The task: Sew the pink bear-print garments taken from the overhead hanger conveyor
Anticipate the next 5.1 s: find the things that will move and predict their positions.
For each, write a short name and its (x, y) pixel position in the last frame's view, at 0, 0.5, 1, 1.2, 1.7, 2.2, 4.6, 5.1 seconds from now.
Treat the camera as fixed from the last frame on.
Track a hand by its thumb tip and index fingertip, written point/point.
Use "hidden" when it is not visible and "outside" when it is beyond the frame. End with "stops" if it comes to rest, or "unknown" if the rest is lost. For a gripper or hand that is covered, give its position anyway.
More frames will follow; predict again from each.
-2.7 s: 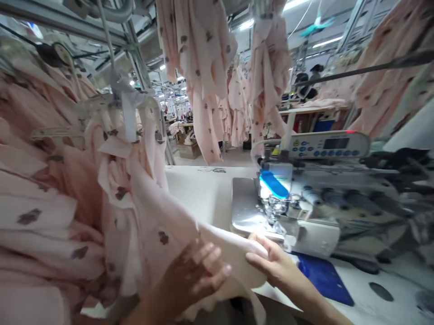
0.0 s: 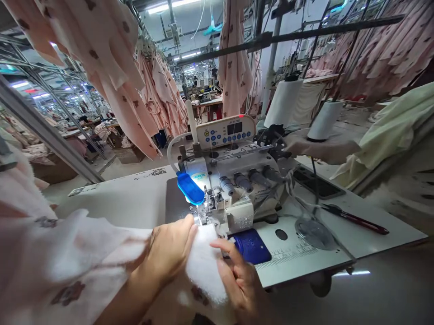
pink bear-print garment: (88, 262) (106, 252) (95, 279) (92, 283) (84, 290) (81, 282) outside outside
left hand: (190, 226)/(187, 236) (200, 237)/(196, 223) (207, 299)/(214, 284) (208, 319)/(217, 308) outside/(218, 318) (200, 289)/(213, 265) unknown
right hand: (219, 259)/(210, 246) (214, 255)/(212, 227) unknown

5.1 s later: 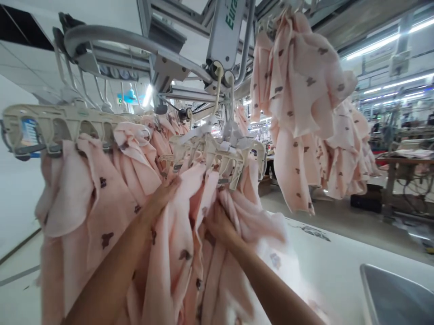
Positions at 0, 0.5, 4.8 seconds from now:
pink bear-print garment: (186, 239) (175, 262) (130, 300)
left hand: (182, 177)/(185, 179) (149, 256)/(150, 255) unknown
right hand: (203, 205)/(207, 198) (210, 235)/(208, 242) (208, 320)/(191, 315)

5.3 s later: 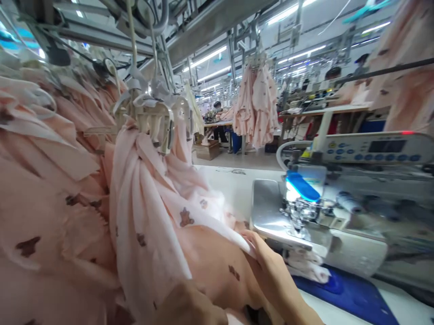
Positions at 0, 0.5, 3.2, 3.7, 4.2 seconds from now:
pink bear-print garment: (173, 248) (182, 225) (217, 218) stops
left hand: outside (301, 300)/(310, 312) (309, 296)/(324, 294) (308, 296)/(319, 302) (295, 273)/(311, 265)
right hand: (246, 248)/(237, 244) (313, 258)/(312, 276) (317, 301)/outside (357, 315)/(335, 284) (343, 296)/(315, 284)

